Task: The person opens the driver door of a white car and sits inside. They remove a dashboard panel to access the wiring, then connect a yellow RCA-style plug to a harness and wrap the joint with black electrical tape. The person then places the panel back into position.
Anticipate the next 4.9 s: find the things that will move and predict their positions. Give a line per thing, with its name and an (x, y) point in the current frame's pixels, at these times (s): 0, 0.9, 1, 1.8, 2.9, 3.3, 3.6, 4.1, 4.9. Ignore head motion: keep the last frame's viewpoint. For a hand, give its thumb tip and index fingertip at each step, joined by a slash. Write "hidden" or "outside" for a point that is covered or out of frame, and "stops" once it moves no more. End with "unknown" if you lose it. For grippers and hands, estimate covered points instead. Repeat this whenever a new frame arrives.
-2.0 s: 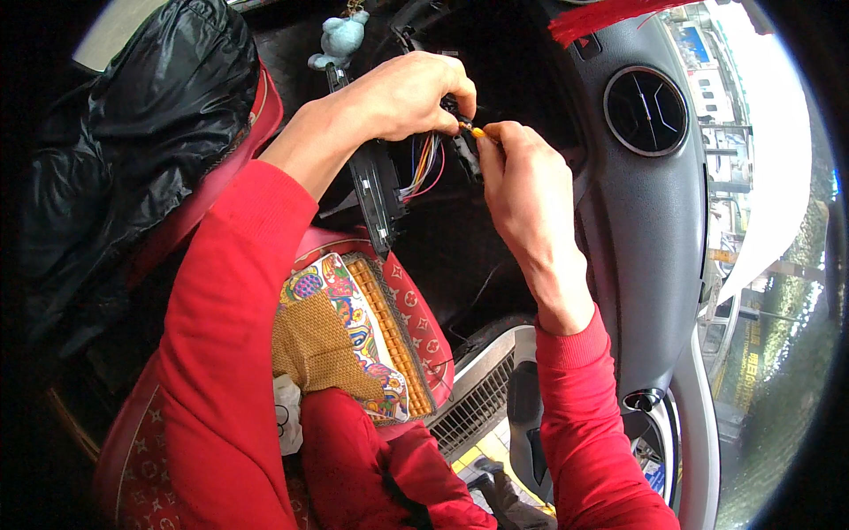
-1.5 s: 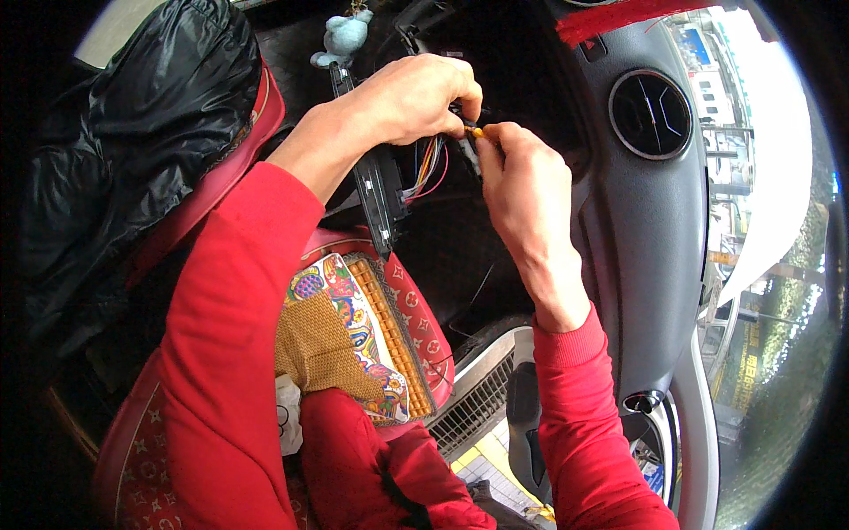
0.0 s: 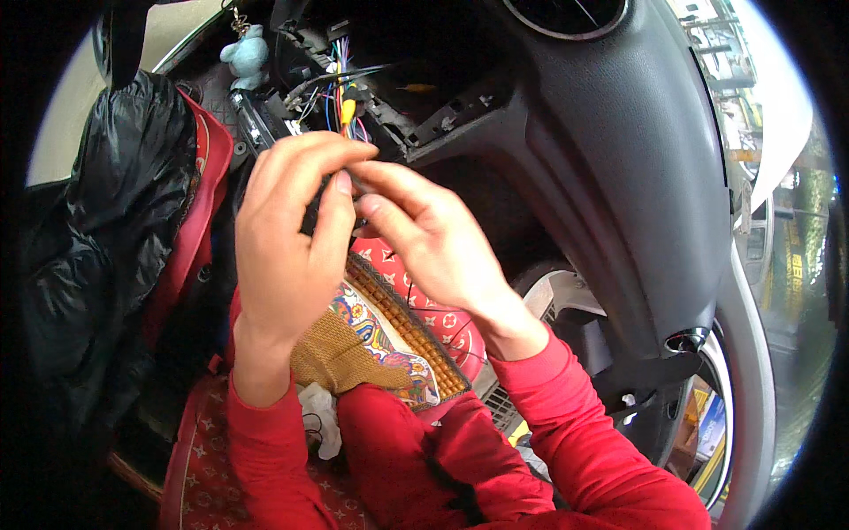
yellow RCA plug cable with red lead: (419, 87) (429, 70) (413, 68) (409, 75) (408, 89) (415, 92) (409, 87) (418, 93) (409, 100)
multicolored wiring harness: (345, 106) (347, 160) (348, 141) (352, 160) (343, 64) (343, 65) (342, 61) stops
piece of black tape: hidden hidden hidden (376, 100) (373, 117) (378, 120) (379, 117) (383, 124) (382, 125)
left hand: (338, 178)/(356, 150) (391, 88)/(388, 75) (380, 72)/(378, 69) (364, 117)/(374, 70) (361, 123)/(381, 113) (362, 120)/(387, 112) (364, 119)/(374, 98) (367, 123)/(370, 97) (392, 136)/(388, 121)
right hand: (366, 201)/(349, 169) (363, 165)/(363, 137) (376, 151)/(385, 117) (377, 132)/(388, 105) (384, 129)/(373, 136) (390, 123)/(375, 137) (392, 122)/(380, 119) (394, 119)/(385, 117) (389, 133)/(380, 141)

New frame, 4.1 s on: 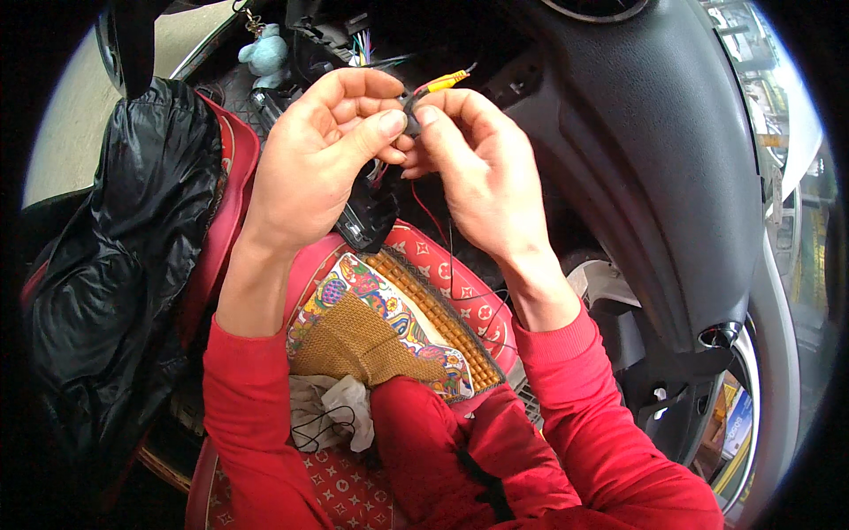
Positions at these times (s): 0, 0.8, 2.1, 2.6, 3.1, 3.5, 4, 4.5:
multicolored wiring harness: (362, 50) (357, 52) (359, 54) (361, 65) (361, 67) (363, 76) stops
piece of black tape: (411, 115) (410, 117) (414, 118) (414, 133) (416, 131) (422, 135) (415, 135) (404, 129)
left hand: (394, 115)/(395, 89) (421, 127)/(416, 112) (413, 129)/(410, 108) (398, 135)/(407, 112) (417, 145)/(412, 113) (423, 152)/(418, 135) (407, 151)/(405, 143) (387, 139)/(390, 136)
right hand: (422, 110)/(412, 108) (418, 124)/(408, 132) (425, 122)/(417, 123) (420, 127)/(414, 114) (429, 140)/(422, 112) (436, 138)/(420, 118) (430, 131)/(421, 125) (412, 138)/(407, 122)

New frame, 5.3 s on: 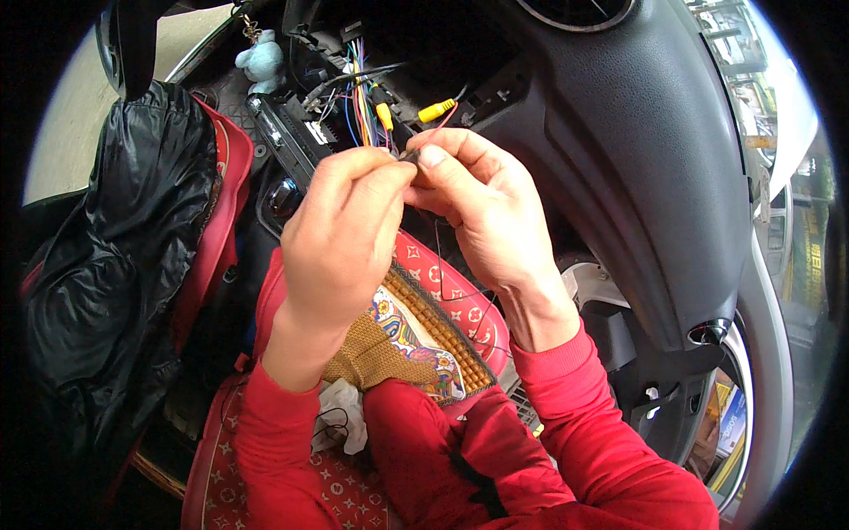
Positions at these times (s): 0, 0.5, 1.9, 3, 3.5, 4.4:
yellow RCA plug cable with red lead: (436, 111) (444, 97) (437, 94) (439, 101) stops
piece of black tape: (410, 156) (419, 159) (433, 160) (433, 147) stops
left hand: (394, 187)/(403, 164) (401, 162)/(408, 139) (424, 142)/(437, 148) (405, 144)/(430, 141) (419, 152)/(431, 150) (426, 159)/(436, 151)
right hand: (424, 150)/(410, 144) (440, 152)/(428, 131) (438, 151)/(421, 121) (432, 155)/(430, 156) (432, 171)/(426, 164) (441, 157)/(434, 155)

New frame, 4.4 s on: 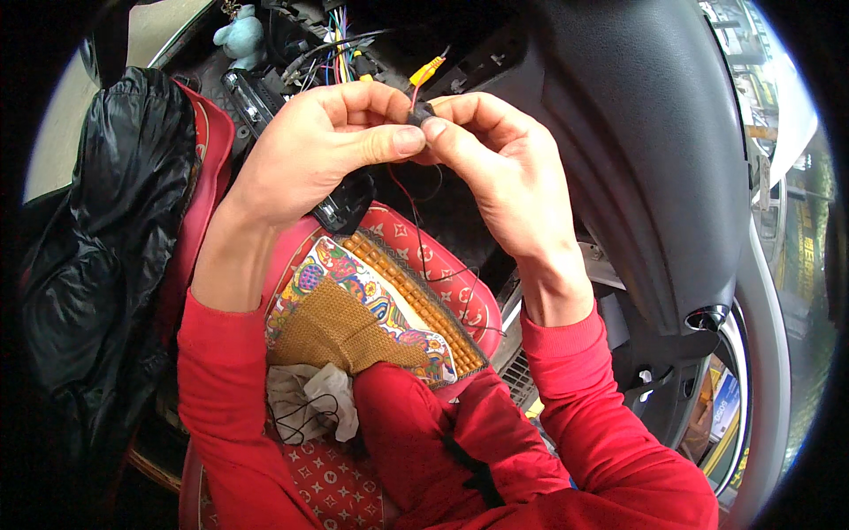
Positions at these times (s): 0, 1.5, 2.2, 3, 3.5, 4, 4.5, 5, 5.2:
yellow RCA plug cable with red lead: (426, 72) (436, 73) (449, 71) (425, 56) (417, 61) (406, 57) (419, 72) (420, 74) (424, 78)
multicolored wiring harness: (340, 58) (345, 56) (350, 56) (352, 54) (349, 51) (350, 35) (350, 54) stops
piece of black tape: (419, 115) (416, 119) (413, 129) (406, 123) (389, 121) (369, 106) (391, 137) hidden hidden
left hand: (411, 127)/(422, 119) (403, 129)/(408, 118) (412, 92)/(420, 97) (388, 80)/(405, 82) (363, 71)/(393, 79) (341, 66)/(378, 74) (369, 101)/(391, 90) (378, 123)/(388, 83) (382, 127)/(399, 91)
right hand: (428, 125)/(420, 123) (431, 114)/(423, 110) (440, 114)/(417, 124) (430, 131)/(423, 131) (427, 133)/(419, 106) (451, 184)/(444, 152) (434, 155)/(416, 131) (424, 125)/(421, 107) (414, 124)/(403, 116)

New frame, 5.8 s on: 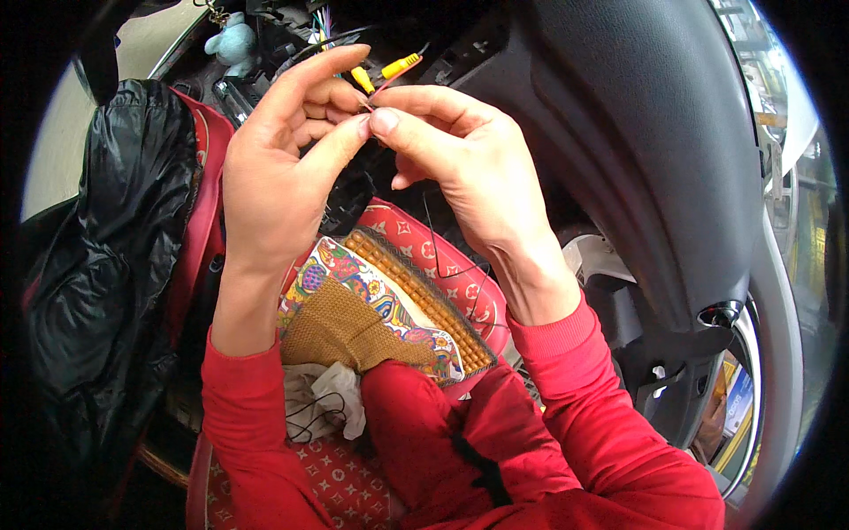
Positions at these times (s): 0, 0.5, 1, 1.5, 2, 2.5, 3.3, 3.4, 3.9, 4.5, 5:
yellow RCA plug cable with red lead: (399, 66) (401, 68) (400, 68) (400, 65) (403, 67) (405, 67) (416, 77) (408, 75) (410, 76) (408, 83) (412, 83)
multicolored wiring harness: (324, 33) (322, 33) (326, 66) (326, 66) (327, 96) (324, 68) (323, 76) (324, 76) stops
left hand: (363, 123)/(362, 56) (357, 122)/(346, 52) (353, 129)/(329, 40) (349, 125)/(324, 33) (351, 131)/(337, 36) (350, 122)/(369, 91) (357, 123)/(361, 112) (353, 128)/(354, 125) (344, 133)/(354, 133) (357, 133)/(358, 159) (370, 139)/(369, 118)
right hand: (379, 118)/(372, 107) (379, 119)/(372, 107) (378, 114)/(366, 105) (372, 115)/(364, 104) (369, 126)/(368, 109) (372, 126)/(373, 118) (379, 130)/(375, 123) (378, 134)/(374, 126) (391, 134)/(382, 127) (386, 153)/(383, 136) (392, 149)/(388, 134)

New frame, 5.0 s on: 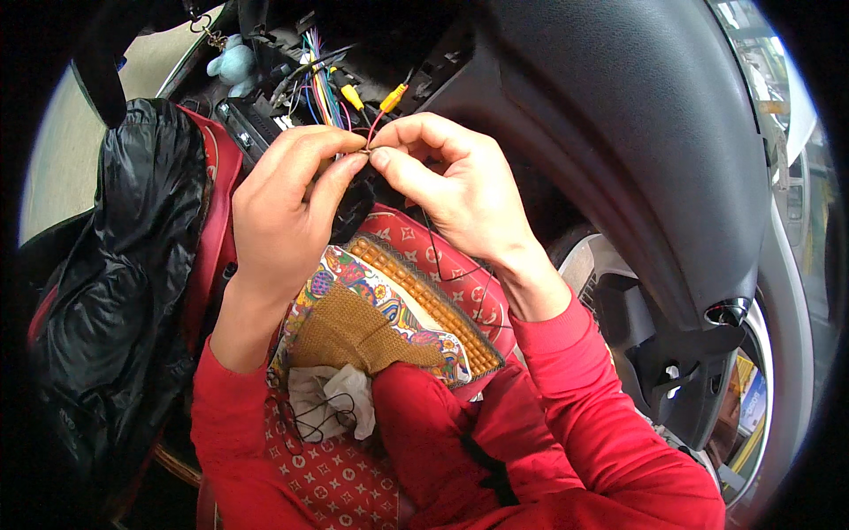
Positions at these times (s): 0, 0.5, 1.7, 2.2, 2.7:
yellow RCA plug cable with red lead: (393, 98) (379, 138) (392, 157) (392, 157) hidden
multicolored wiring harness: (325, 97) hidden hidden (345, 90) hidden
left hand: (356, 155)/(353, 136) (365, 135)/(366, 176) (346, 311)/(339, 321) (349, 303)/(340, 314) (288, 411)/(262, 421)
right hand: (379, 161)/(376, 148) (388, 178)/(388, 159) (443, 350)/(448, 333) (443, 341)/(448, 327) (440, 338)/(446, 326)

